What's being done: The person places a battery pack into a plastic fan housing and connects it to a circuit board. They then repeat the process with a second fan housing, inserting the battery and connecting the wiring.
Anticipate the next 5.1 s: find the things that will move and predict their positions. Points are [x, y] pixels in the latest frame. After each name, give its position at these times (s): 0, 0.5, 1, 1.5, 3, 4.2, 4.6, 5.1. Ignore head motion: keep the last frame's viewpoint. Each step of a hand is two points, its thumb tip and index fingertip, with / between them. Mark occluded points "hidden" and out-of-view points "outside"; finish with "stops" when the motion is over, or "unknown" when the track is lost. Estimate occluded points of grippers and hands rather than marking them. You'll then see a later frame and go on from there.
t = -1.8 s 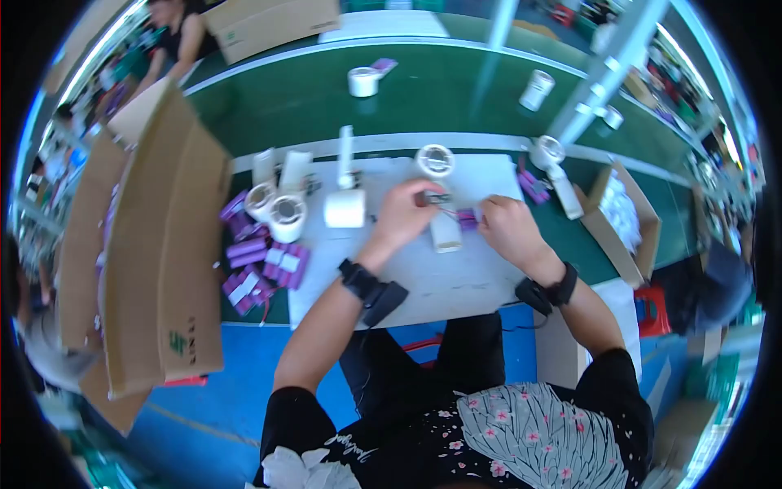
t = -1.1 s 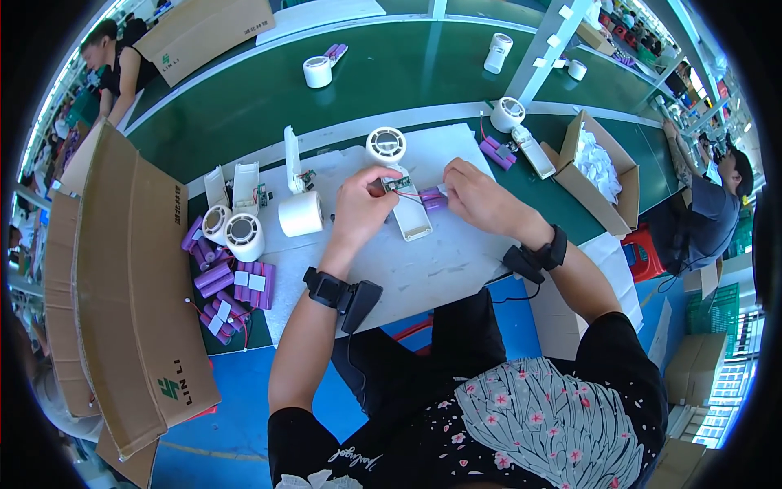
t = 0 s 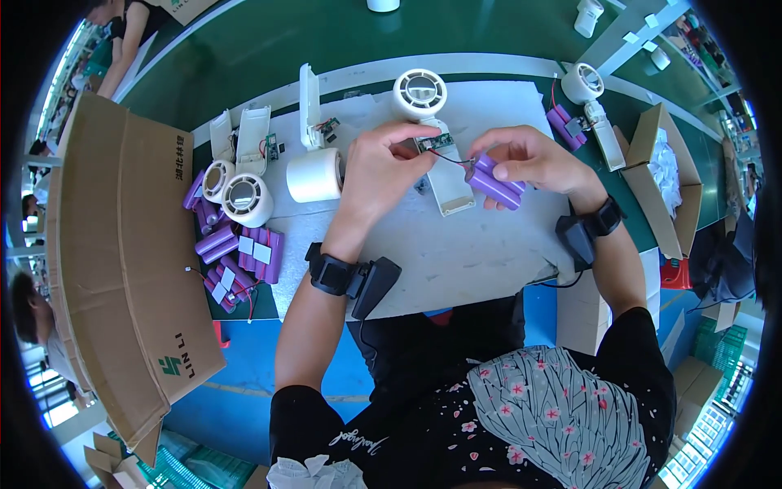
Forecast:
white handheld fan housing: [429, 128] [429, 128] [429, 128] [429, 128] [425, 121] [346, 4] stops
purple battery pack: [495, 182] [490, 182] [463, 190] [450, 189] [466, 165] outside stops
white handheld fan housing: [314, 154] [314, 154] [314, 154] [314, 154] [314, 154] [454, 87] [466, 162] [462, 137]
left hand: [430, 160]/[434, 134] [437, 156]/[438, 131] [435, 152]/[437, 130] [430, 153]/[439, 133] [448, 172]/[444, 129] [464, 135]/[444, 122] [469, 152]/[455, 132] [468, 184]/[465, 161]
right hand: [496, 195]/[461, 153] [515, 218]/[463, 140] [475, 227]/[447, 140] [469, 219]/[454, 169] [465, 213]/[446, 153] [484, 112]/[489, 116] [423, 168]/[419, 147] [284, 283]/[281, 269]

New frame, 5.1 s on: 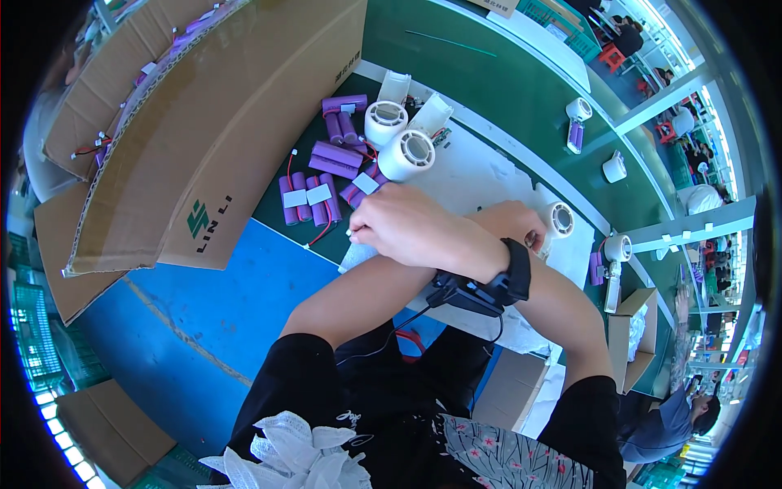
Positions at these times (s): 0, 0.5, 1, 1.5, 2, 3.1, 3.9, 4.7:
purple battery pack: [373, 205] [582, 231] [564, 254] [552, 241] [541, 257] [540, 259] [546, 257] [547, 255]
left hand: [527, 264]/[531, 248] [524, 259]/[526, 242] [522, 255]/[523, 246] [513, 243]/[517, 238] [516, 244]/[524, 233] [521, 245]/[525, 234] [533, 230]/[522, 235] [523, 235]/[530, 225]
right hand: [360, 238]/[359, 225] [614, 192]/[597, 219] [546, 243]/[562, 249] [535, 242]/[553, 244] [526, 249]/[542, 252] [526, 251]/[534, 247] [533, 244]/[535, 236] [532, 242]/[532, 235]

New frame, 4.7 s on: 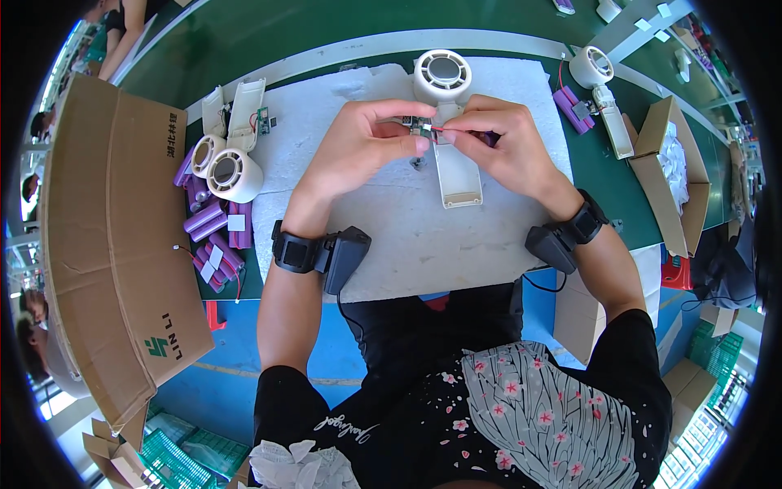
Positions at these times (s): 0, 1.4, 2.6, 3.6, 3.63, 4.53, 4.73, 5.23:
small green circuit board: [420, 127] [438, 119] [451, 117] [455, 115] [455, 114] [455, 128] stops
right hand: [452, 137]/[446, 129] [451, 136]/[451, 117] [446, 134]/[446, 99] [455, 127]/[453, 99] [457, 128]/[454, 100] [468, 132]/[464, 115] stops

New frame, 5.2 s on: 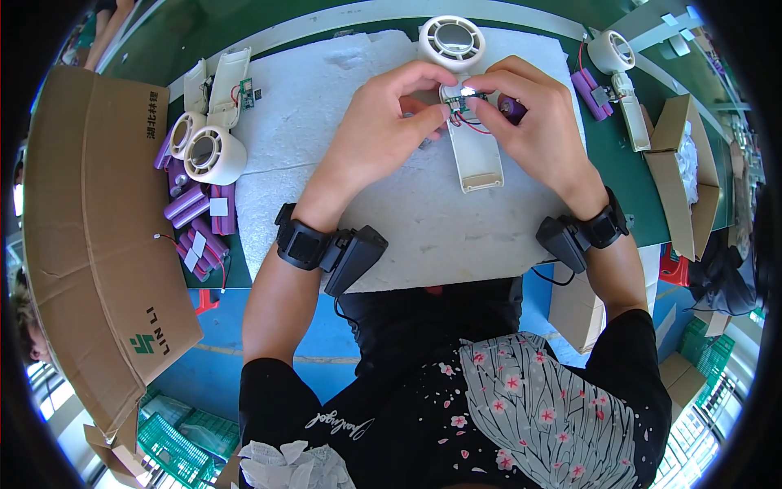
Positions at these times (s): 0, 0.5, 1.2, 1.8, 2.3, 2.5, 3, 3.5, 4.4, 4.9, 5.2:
purple battery pack: [511, 108] [514, 105] [501, 116] [495, 100] [493, 99] [493, 99] [493, 99] [493, 99] [493, 99] [492, 117] [503, 145]
small green circuit board: [463, 100] [461, 103] [437, 82] [436, 81] [437, 80] [438, 81] [438, 80] [437, 82] [438, 82] [431, 85] [433, 90]
left hand: [445, 111]/[454, 84] [440, 106]/[464, 95] [428, 102]/[446, 76] [428, 104]/[439, 76] [430, 101]/[441, 76] [425, 98]/[440, 69] [425, 99]/[440, 70] [424, 102]/[437, 73] [427, 102]/[439, 75] [420, 103]/[434, 74] [428, 108]/[439, 79]
right hand: [478, 103]/[473, 86] [476, 100]/[480, 87] [499, 137]/[471, 71] [509, 97]/[507, 88] [513, 102]/[508, 92] [513, 102]/[509, 93] [511, 106]/[506, 95] [511, 99]/[513, 90] [672, 99]/[675, 100] [498, 133]/[468, 89] [513, 144]/[454, 91]

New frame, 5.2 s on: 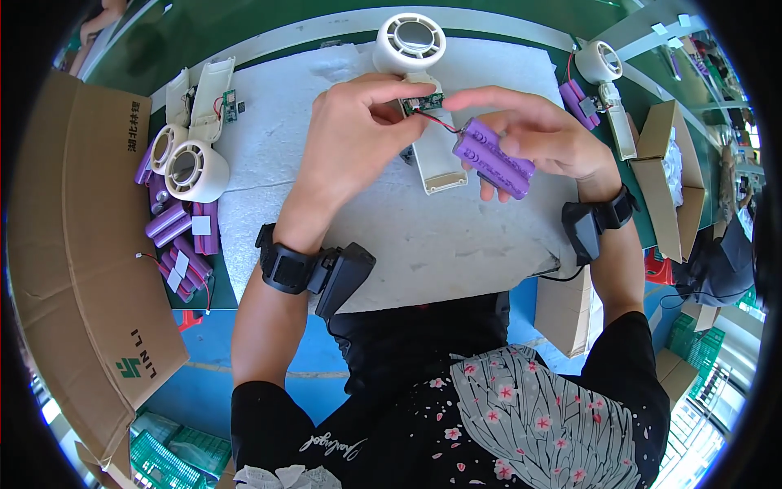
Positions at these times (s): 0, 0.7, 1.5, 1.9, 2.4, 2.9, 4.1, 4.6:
white handheld fan housing: [420, 87] [420, 87] [420, 87] [415, 88] [413, 90] [402, 87] [119, 15] [119, 15]
purple battery pack: [494, 159] [480, 151] [441, 152] [436, 152] [433, 148] [428, 161] [175, 16] [175, 16]
white handheld fan housing: [202, 148] [202, 148] [202, 148] [202, 148] [202, 148] [202, 148] [199, 159] outside
small green circuit board: [423, 103] [436, 105] [439, 105] [430, 107] [423, 104] hidden hidden hidden
left hand: [417, 121]/[428, 91] [426, 121]/[432, 93] [416, 113]/[437, 89] [425, 125]/[432, 92] [437, 148]/[433, 100] [441, 149]/[439, 100] [403, 107]/[408, 64] [451, 102]/[433, 69]
right hand: [505, 159]/[444, 104] [506, 201]/[453, 100] [473, 192]/[450, 140] [466, 186]/[460, 144] [457, 184]/[438, 107] [462, 194]/[437, 117] [249, 153]/[188, 157] [337, 12]/outside

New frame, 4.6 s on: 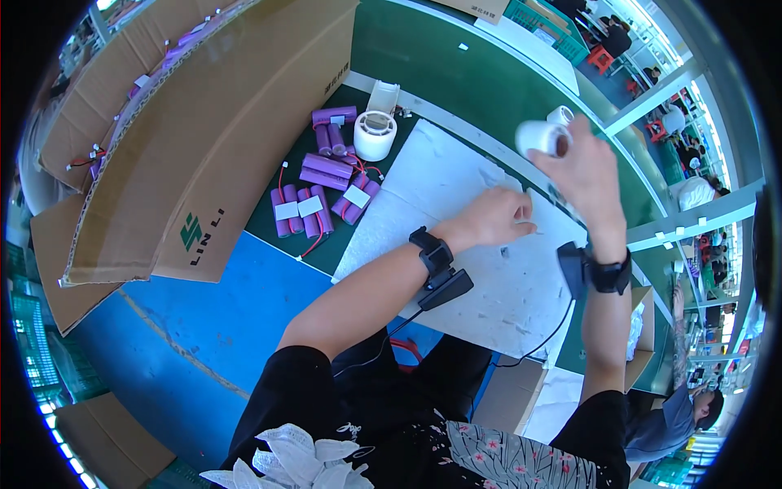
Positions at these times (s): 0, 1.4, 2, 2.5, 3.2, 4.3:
white handheld fan housing: [549, 153] [544, 229] stops
purple battery pack: [356, 199] [383, 180] [560, 247] [535, 260] [531, 261] [543, 254]
left hand: [528, 235]/[525, 211] [533, 236]/[536, 217] [513, 249]/[513, 241] [509, 249]/[516, 239] [496, 236]/[511, 237] [515, 256]/[518, 246]
right hand: [528, 158]/[555, 134] [404, 172]/[406, 167] [539, 238]/[540, 233] [515, 253]/[519, 245] [513, 259]/[517, 251] [537, 252]/[535, 235]

